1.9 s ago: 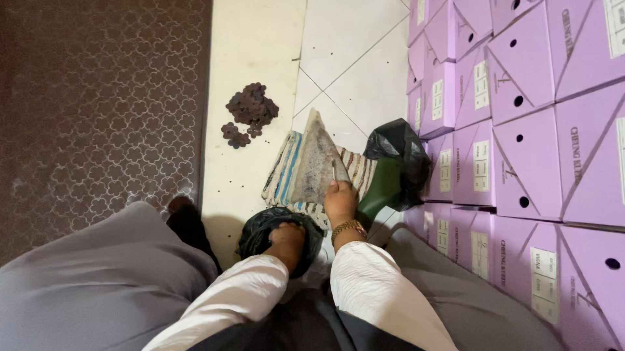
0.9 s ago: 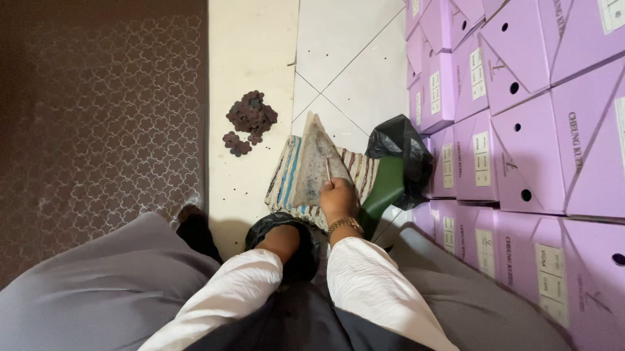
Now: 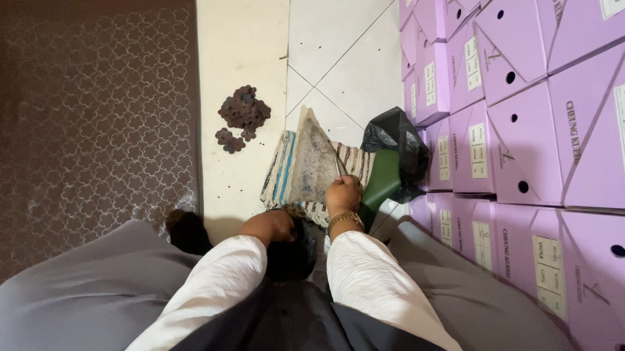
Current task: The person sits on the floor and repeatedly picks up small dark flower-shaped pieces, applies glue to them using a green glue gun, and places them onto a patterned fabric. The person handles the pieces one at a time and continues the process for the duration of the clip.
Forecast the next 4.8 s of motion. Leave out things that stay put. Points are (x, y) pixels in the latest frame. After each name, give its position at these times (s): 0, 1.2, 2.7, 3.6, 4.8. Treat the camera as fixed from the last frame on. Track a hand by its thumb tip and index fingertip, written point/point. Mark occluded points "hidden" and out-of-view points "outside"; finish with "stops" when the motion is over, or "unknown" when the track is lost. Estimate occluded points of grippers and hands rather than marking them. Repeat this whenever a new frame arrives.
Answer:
thin metal hole punch: (339, 168) (338, 156) (313, 155) (304, 151) (306, 151)
left hand: (293, 242)/(299, 234) (303, 160)/(298, 156) (291, 163)/(285, 152) (267, 151)/(260, 143) (283, 162)/(274, 149)
right hand: (338, 177)/(342, 177) (340, 162)/(344, 161) (307, 153)/(310, 153) (301, 152)/(303, 148) (302, 152)/(305, 149)

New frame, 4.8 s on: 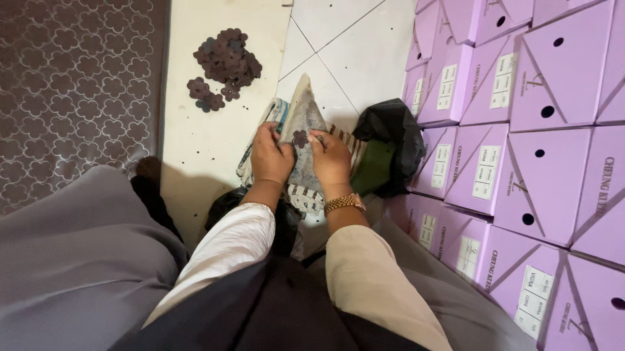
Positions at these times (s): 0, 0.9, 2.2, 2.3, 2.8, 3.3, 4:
green plastic shoe last: (372, 167) (372, 167) (374, 161) (374, 163) (348, 115) (331, 119) (331, 122)
thin metal hole punch: (314, 137) (313, 140) (302, 135) stops
left hand: (283, 143)/(276, 126) (307, 139)/(309, 135) (303, 136)/(303, 132) stops
right hand: (311, 138)/(312, 134) (306, 138)/(309, 134) (345, 167)/(357, 177) (343, 168)/(351, 176) (302, 160)/(351, 136) (306, 160)/(352, 136) (306, 162)/(344, 135)

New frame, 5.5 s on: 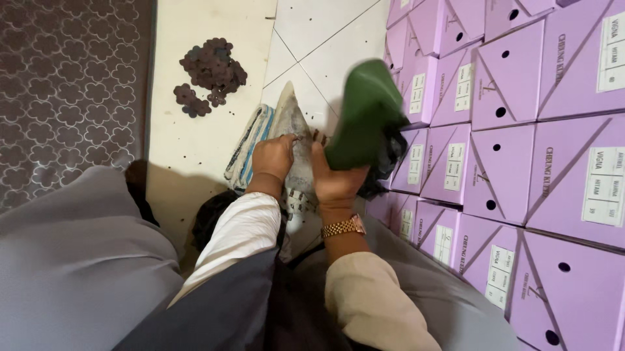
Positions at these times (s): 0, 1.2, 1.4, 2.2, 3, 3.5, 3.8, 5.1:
green plastic shoe last: (363, 117) (325, 137) (352, 114) (322, 149) (321, 128) (316, 134) (328, 128) (309, 137)
right hand: (313, 149)/(347, 135) (303, 167)/(318, 154) (309, 149)/(341, 132) (299, 173)/(317, 163) (300, 158)/(334, 135) (301, 167)/(335, 141) (303, 158)/(325, 132) (298, 172)/(332, 143)

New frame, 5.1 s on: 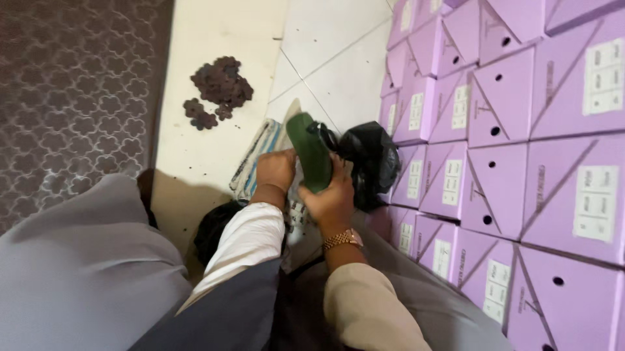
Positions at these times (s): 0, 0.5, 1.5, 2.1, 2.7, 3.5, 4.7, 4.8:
green plastic shoe last: (311, 152) (316, 157) (347, 169) (345, 174) stops
thin metal hole punch: hidden (296, 154) (300, 153) (303, 158) (309, 145) (312, 137) (311, 165) (310, 169)
dark brown flower cutout: hidden hidden (296, 153) (294, 154) (300, 138) (307, 123) (267, 128) (249, 116)
left hand: (291, 157)/(294, 159) (290, 158)/(292, 159) (297, 159)/(297, 146) (289, 163)/(287, 147) (297, 144)/(292, 132) (303, 127)/(301, 123) (267, 128)/(266, 125) (253, 121)/(248, 117)
right hand: (299, 185)/(332, 158) (303, 188)/(329, 163) (331, 182)/(361, 178) (305, 159)/(307, 155) (313, 153)/(315, 149) (312, 150)/(316, 149) (314, 170)/(305, 177) (313, 171)/(305, 179)

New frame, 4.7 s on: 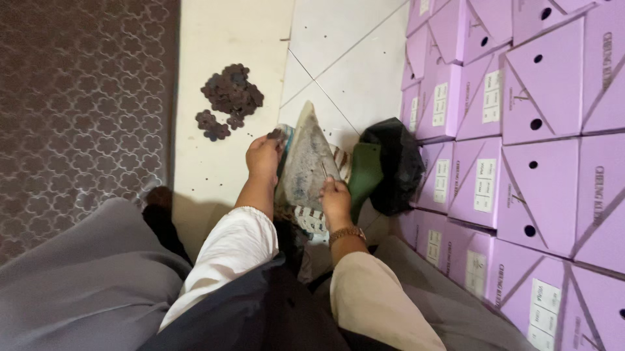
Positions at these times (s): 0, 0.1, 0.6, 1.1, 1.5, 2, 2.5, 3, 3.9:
thin metal hole punch: (324, 170) (324, 174) (327, 180) (342, 183) (336, 176) (329, 178) (335, 182) (329, 164) (327, 168)
dark brown flower cutout: (275, 135) (256, 124) hidden hidden hidden hidden hidden hidden hidden
dark brown flower cutout: hidden hidden hidden hidden hidden hidden (294, 198) (309, 164) (309, 161)
left hand: (275, 135)/(274, 131) (260, 129)/(255, 125) (299, 230)/(295, 235) (281, 253)/(286, 241) (277, 255)/(275, 253) (270, 245)/(270, 242) (289, 200)/(289, 193) (302, 166)/(304, 163) (304, 166)/(308, 149)
right hand: (328, 175)/(320, 183) (327, 176)/(320, 185) (329, 176)/(325, 186) (343, 185)/(340, 189) (337, 178)/(335, 184) (331, 182)/(328, 187) (334, 177)/(329, 176) (320, 163)/(316, 169) (323, 169)/(327, 162)

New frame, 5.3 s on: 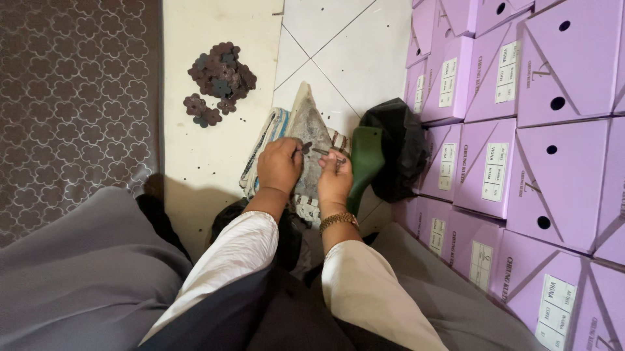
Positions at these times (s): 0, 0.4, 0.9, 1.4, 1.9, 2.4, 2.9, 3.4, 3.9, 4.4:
green plastic shoe last: (365, 159) (365, 159) (365, 159) (365, 159) (365, 159) (365, 159) (365, 159) (366, 159) (366, 154) (359, 136)
thin metal hole punch: (325, 153) (323, 150) (321, 153) (322, 150) (320, 148) (316, 149) (311, 146) (313, 142) (309, 142) (311, 136)
left hand: (298, 153)/(298, 149) (297, 150)/(297, 145) (292, 149)/(285, 134) (293, 149)/(296, 144) (284, 147)/(282, 136) (304, 152)/(306, 138) (305, 150)/(307, 134) (304, 147)/(310, 140) (299, 148)/(308, 136) (305, 146)/(308, 142)
right hand: (331, 152)/(329, 149) (323, 150)/(323, 146) (316, 153)/(315, 149) (316, 150)/(315, 146) (316, 149)/(316, 146) (310, 149)/(312, 146) (307, 149)/(309, 144) (341, 178)/(371, 179) (336, 176)/(357, 184) (306, 175)/(354, 152)

